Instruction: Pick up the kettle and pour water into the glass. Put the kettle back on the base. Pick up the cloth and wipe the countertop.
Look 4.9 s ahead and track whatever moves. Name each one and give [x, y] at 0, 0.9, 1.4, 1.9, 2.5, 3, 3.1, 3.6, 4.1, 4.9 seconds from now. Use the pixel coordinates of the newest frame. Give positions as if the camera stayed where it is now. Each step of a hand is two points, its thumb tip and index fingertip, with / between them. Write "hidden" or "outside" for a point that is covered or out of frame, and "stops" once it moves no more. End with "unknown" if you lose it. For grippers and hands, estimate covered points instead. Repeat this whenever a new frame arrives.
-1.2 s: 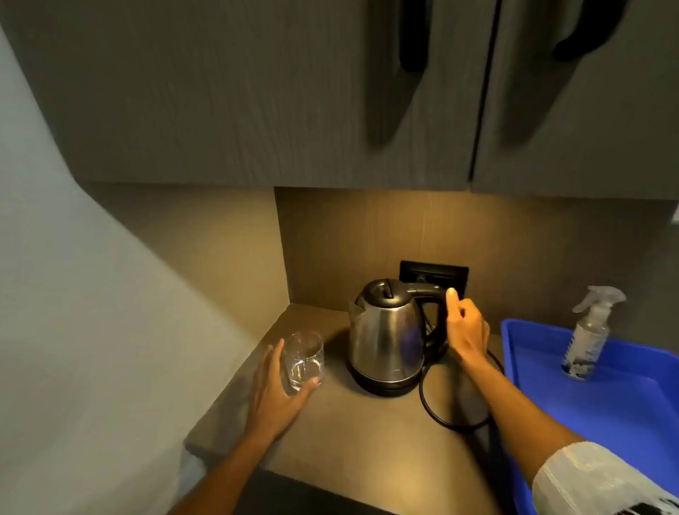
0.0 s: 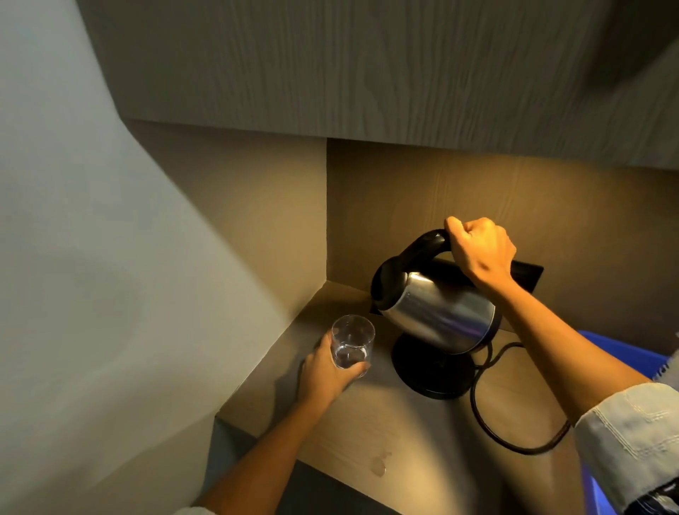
stainless steel electric kettle: [437, 299] [415, 293] [412, 290] [432, 309] [446, 334] stops
clear drinking glass: [352, 344] [352, 343] [352, 342] [353, 343] [352, 344] [360, 353] [360, 353] [360, 353] [360, 353] [332, 326]
folded red cloth: hidden hidden hidden hidden outside outside outside outside [462, 481] [363, 392]
left hand: [373, 363]/[334, 331] [370, 363]/[336, 331] [372, 366]/[344, 335] [372, 365]/[339, 332] [372, 366]/[331, 328] [481, 429]/[487, 404] [537, 453]/[544, 436] outside/[664, 454] [412, 424]/[393, 394] [352, 346]/[314, 314]
right hand: [453, 218]/[458, 252] [384, 217]/[416, 242] [376, 219]/[410, 240] [451, 227]/[456, 261] [528, 305]/[510, 313] [591, 397]/[586, 396] [647, 465]/[642, 458] outside [468, 442]/[466, 417] [345, 408]/[357, 387]

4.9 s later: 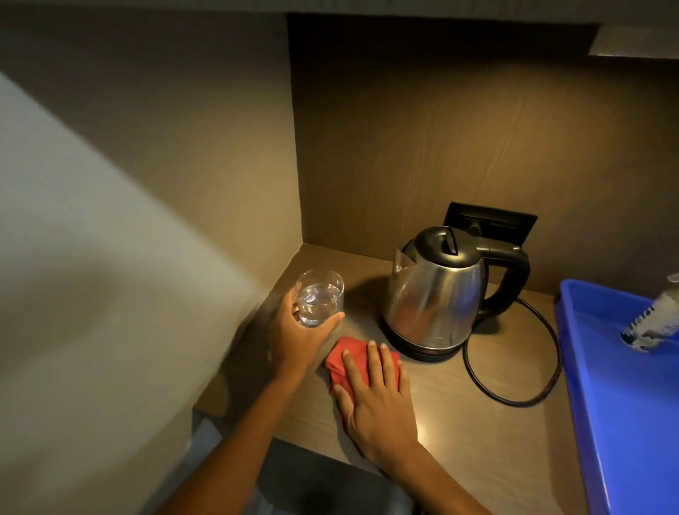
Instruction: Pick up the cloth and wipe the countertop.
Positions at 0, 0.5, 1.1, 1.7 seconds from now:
clear drinking glass: [319, 298] [272, 315] [338, 334] [349, 360]
folded red cloth: [359, 366] [313, 356] [419, 424] [511, 418]
left hand: [342, 317]/[297, 285] [298, 330]/[249, 295] [362, 356]/[314, 313] [448, 378]/[408, 328]
right hand: [340, 384]/[351, 359] [295, 379]/[294, 344] [434, 400]/[454, 388] [524, 401]/[539, 371]

